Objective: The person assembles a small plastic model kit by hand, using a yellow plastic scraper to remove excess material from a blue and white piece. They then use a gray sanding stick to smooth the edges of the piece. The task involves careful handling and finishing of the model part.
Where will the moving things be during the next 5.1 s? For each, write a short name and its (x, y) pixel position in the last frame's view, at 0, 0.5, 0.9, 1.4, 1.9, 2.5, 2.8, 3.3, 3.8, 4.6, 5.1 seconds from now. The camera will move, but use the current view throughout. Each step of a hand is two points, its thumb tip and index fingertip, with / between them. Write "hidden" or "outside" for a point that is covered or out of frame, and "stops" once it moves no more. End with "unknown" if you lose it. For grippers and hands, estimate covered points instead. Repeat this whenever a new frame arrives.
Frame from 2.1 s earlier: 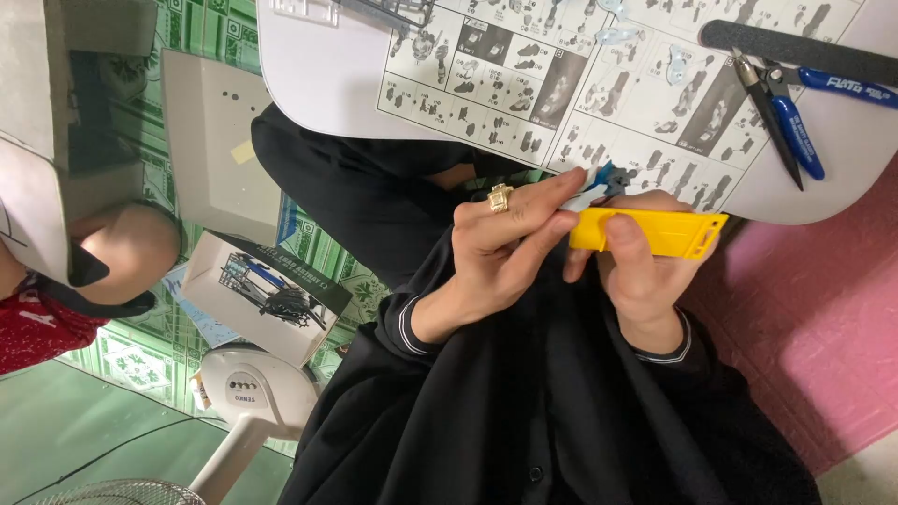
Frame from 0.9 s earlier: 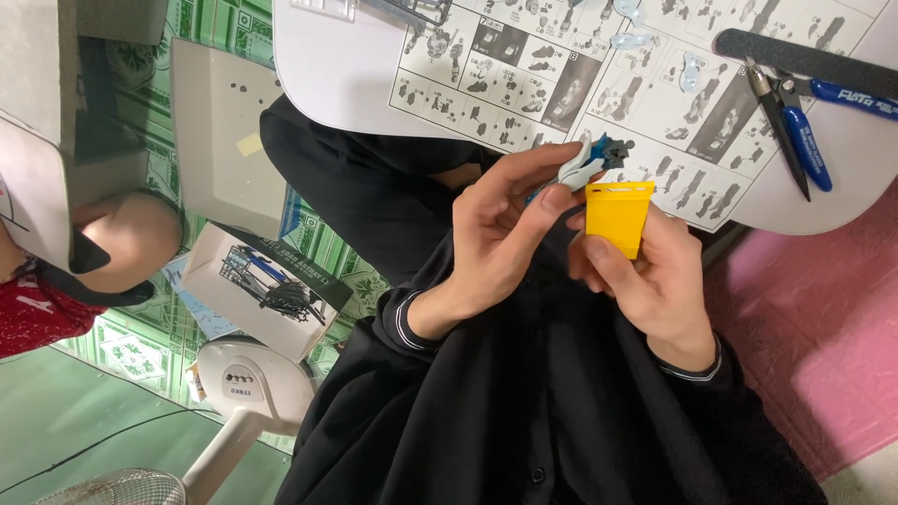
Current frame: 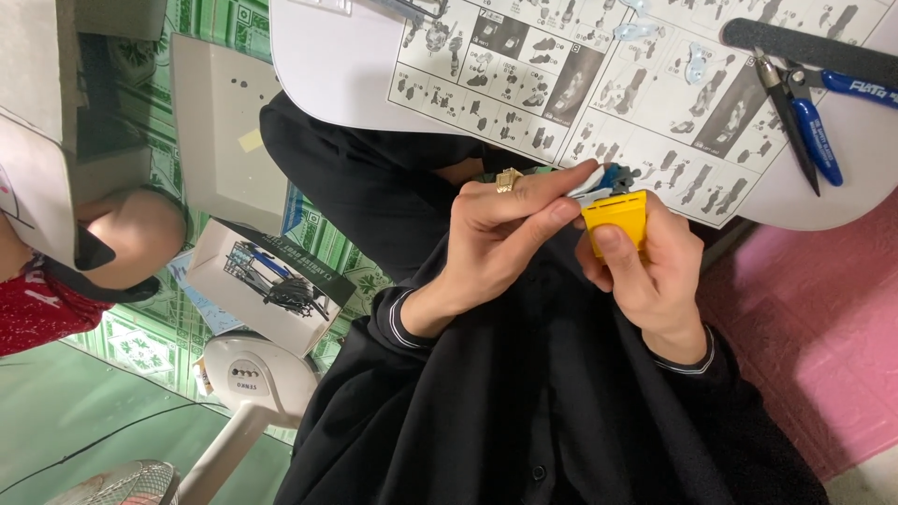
yellow plastic scraper: (616, 223) (619, 225) (618, 223) (614, 219) (620, 210) (617, 208) (615, 207) (610, 200) (635, 198) (664, 179) (667, 167)
blue, gray and white model assembly: (600, 184) (601, 191) (600, 186) (594, 184) (603, 174) (603, 171) (601, 169) (596, 160) (598, 163) (593, 169) (604, 178)
left hand: (571, 208)/(583, 172) (571, 213)/(585, 177) (574, 217)/(582, 178) (570, 212)/(580, 180) (574, 214)/(586, 171) (576, 215)/(587, 168) (574, 207)/(583, 166) (573, 196)/(586, 150) (576, 193)/(590, 146) (591, 202)/(590, 156) (609, 219)/(607, 161)
right hand: (605, 229)/(589, 226) (603, 229)/(614, 238) (607, 224)/(600, 237) (598, 221)/(604, 235) (612, 216)/(593, 223) (612, 214)/(594, 226) (610, 209)/(601, 230) (603, 192)/(575, 209) (620, 189)/(593, 206) (607, 177)/(614, 185) (624, 183)/(619, 197)

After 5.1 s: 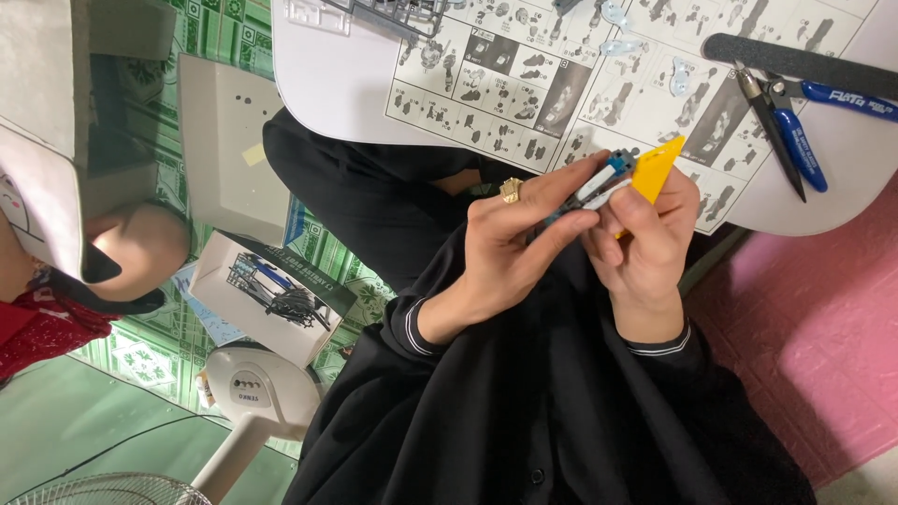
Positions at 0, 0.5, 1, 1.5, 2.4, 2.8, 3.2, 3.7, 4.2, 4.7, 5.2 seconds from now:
yellow plastic scraper: (654, 171) (676, 187) (711, 223) (719, 255) (709, 258) (700, 273) (698, 269) (709, 325) (710, 407) (707, 437) (721, 268)
blue, gray and white model assembly: (593, 182) (603, 205) (603, 223) (617, 248) (624, 251) (627, 252) (627, 251) (640, 311) (652, 386) (649, 417) (620, 263)
long pale blue armor piece: (605, 196) (619, 215) (642, 250) (640, 272) (630, 269) (623, 271) (622, 267) hidden hidden hidden hidden
left hand: (599, 220)/(595, 165) (610, 238)/(601, 178) (603, 262)/(602, 198) (606, 296)/(607, 230) (605, 279)/(607, 238) (604, 273)/(608, 239) (600, 269)/(603, 241) (617, 340)/(631, 304) (646, 408)/(668, 378) (643, 435)/(657, 408) (621, 299)/(631, 268)
right hand: (614, 187)/(609, 201) (628, 205)/(633, 201) (659, 241)/(650, 238) (653, 264)/(651, 263) (643, 259)/(670, 244) (646, 270)/(659, 252) (637, 264)/(650, 248) (663, 310)/(700, 305) (671, 386)/(682, 379) (665, 379)/(686, 373) (650, 271)/(663, 241)

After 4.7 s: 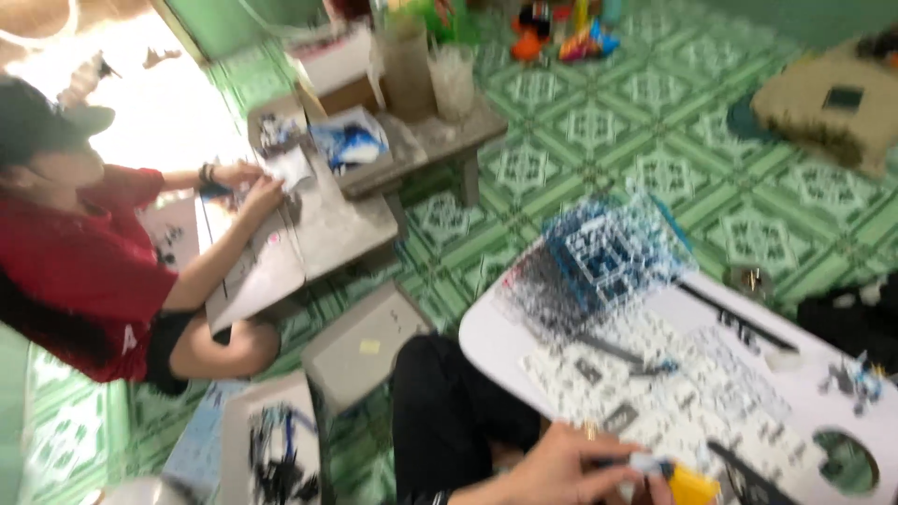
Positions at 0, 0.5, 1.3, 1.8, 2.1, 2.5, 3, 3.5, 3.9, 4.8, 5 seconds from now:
yellow plastic scraper: (692, 487) (696, 353) (703, 362) (686, 378) (666, 353) (642, 328) (626, 305) (623, 286) (620, 282) (597, 227) (590, 236)
blue, gray and white model assembly: (638, 463) (608, 315) (629, 326) (640, 338) (624, 322) (604, 289) (569, 291) (565, 282) (572, 279) (526, 250) (518, 251)
left hand: (632, 472)/(644, 449) (610, 341)/(616, 315) (610, 346)/(617, 322) (619, 359)/(625, 332) (610, 340)/(615, 307) (595, 309)/(603, 277) (569, 305)/(576, 280) (568, 295)/(573, 267) (568, 288)/(572, 267) (532, 268)/(528, 241) (515, 256)/(519, 242)
right hand: (651, 430)/(670, 425) (632, 324)/(641, 301) (642, 329)/(652, 289) (646, 337)/(649, 302) (635, 323)/(646, 293) (614, 293)/(628, 272) (579, 293)/(588, 279) (577, 284)/(584, 275) (577, 282)/(587, 269) (617, 202)/(632, 179) (614, 152)/(619, 139)

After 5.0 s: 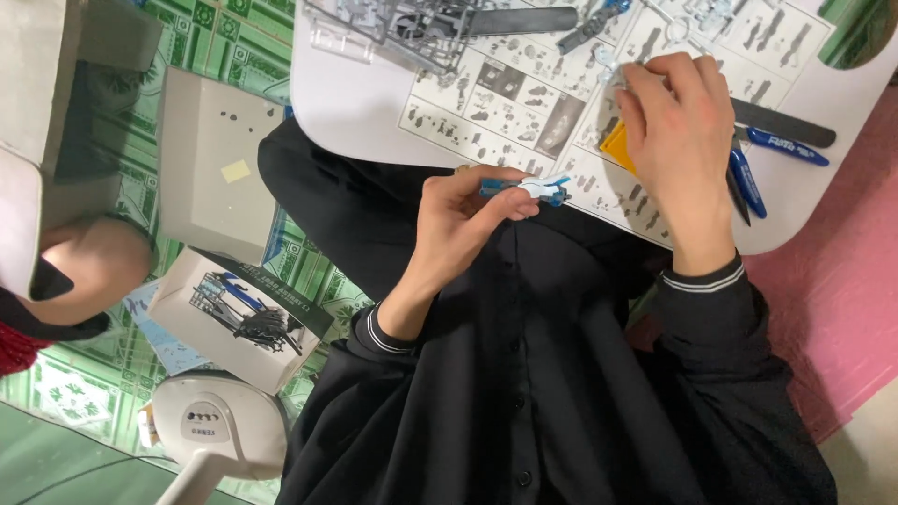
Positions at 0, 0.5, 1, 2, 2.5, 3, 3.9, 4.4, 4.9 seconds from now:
blue, gray and white model assembly: (526, 188) (531, 198) (539, 201) (560, 210) (562, 212) (565, 226) stops
small pale blue armor piece: (615, 79) hidden hidden (603, 207) hidden hidden hidden hidden (584, 231)
left hand: (523, 193)/(526, 179) (526, 209)/(538, 187) (538, 209)/(540, 185) (554, 222)/(555, 192) (557, 228)/(567, 192) (563, 245)/(571, 208) (567, 248)/(570, 204) (570, 250)/(569, 205) (567, 243)/(567, 199)
right hand: (623, 83)/(629, 67) (590, 137)/(593, 143) (585, 203)/(591, 195) (613, 205)/(622, 200) (597, 216)/(603, 220) (595, 229)/(601, 229) (597, 227)/(607, 223) (595, 232)/(605, 227) (588, 241)/(593, 225)

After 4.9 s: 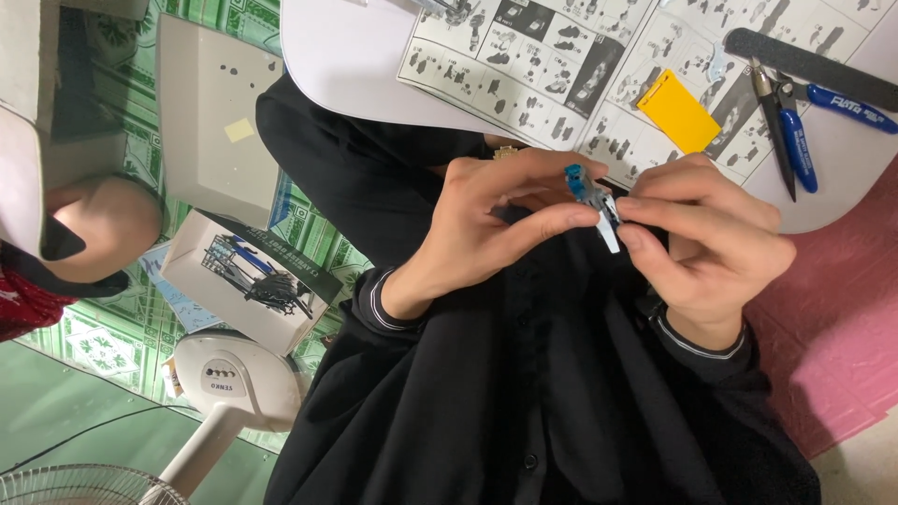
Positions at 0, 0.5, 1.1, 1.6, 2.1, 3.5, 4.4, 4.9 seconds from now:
blue, gray and white model assembly: (592, 198) (596, 199) (589, 210) (604, 217) (603, 247) (606, 234) (600, 214) (593, 202)
left hand: (593, 223)/(596, 172) (596, 227)/(599, 171) (591, 226)/(590, 182) (601, 226)/(616, 195) (617, 271)/(616, 233) (614, 255)/(610, 219) (604, 243)/(612, 195) (606, 231)/(606, 184)
right hand: (617, 220)/(624, 201) (626, 215)/(626, 202) (614, 239)/(630, 222) (628, 234)/(637, 205) (627, 251)/(652, 223) (622, 236)/(636, 214) (618, 226)/(623, 204) (607, 237)/(626, 186)

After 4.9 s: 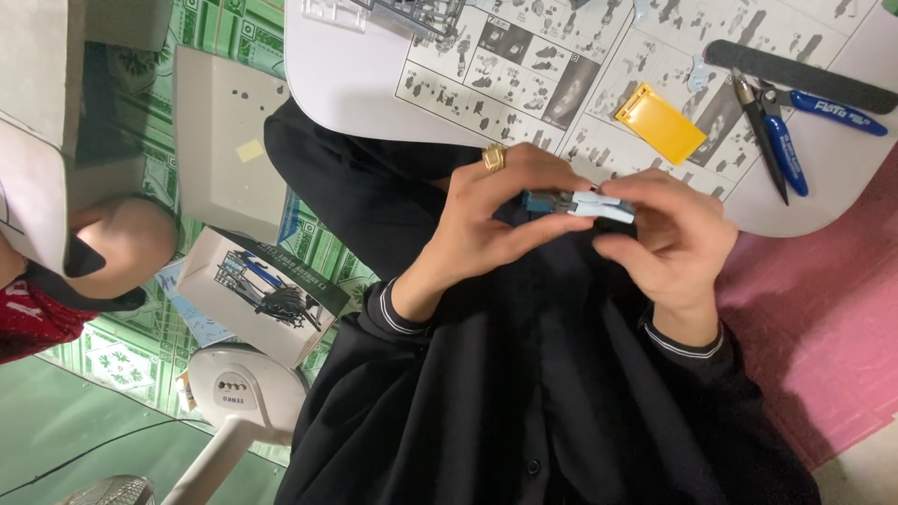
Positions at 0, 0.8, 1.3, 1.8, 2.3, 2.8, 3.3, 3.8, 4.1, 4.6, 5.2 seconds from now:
blue, gray and white model assembly: (577, 205) (589, 239) (601, 249) (555, 221) (500, 170) (480, 175) (439, 193) (479, 197) (502, 199) (504, 182) (541, 233)
gray sanding stick: hidden hidden hidden outside outside outside (488, 3) (592, 166) (619, 188) (583, 145) (651, 225)
left hand: (587, 232)/(584, 186) (596, 252)/(601, 226) (616, 264)/(622, 233) (576, 234)/(575, 208) (518, 179)/(508, 159) (458, 184)/(470, 176) (435, 209)/(444, 200) (469, 212)/(488, 177) (491, 207)/(510, 178) (499, 186)/(511, 145) (522, 258)/(526, 228)
right hand: (594, 239)/(610, 188) (600, 229)/(604, 223) (610, 245)/(621, 230) (571, 219)/(575, 206) (742, 90)/(736, 79) (618, 23)/outside (537, 10)/outside (618, 216)/(611, 164) (609, 224)/(635, 157) (601, 194)/(561, 131) (566, 233)/(590, 217)

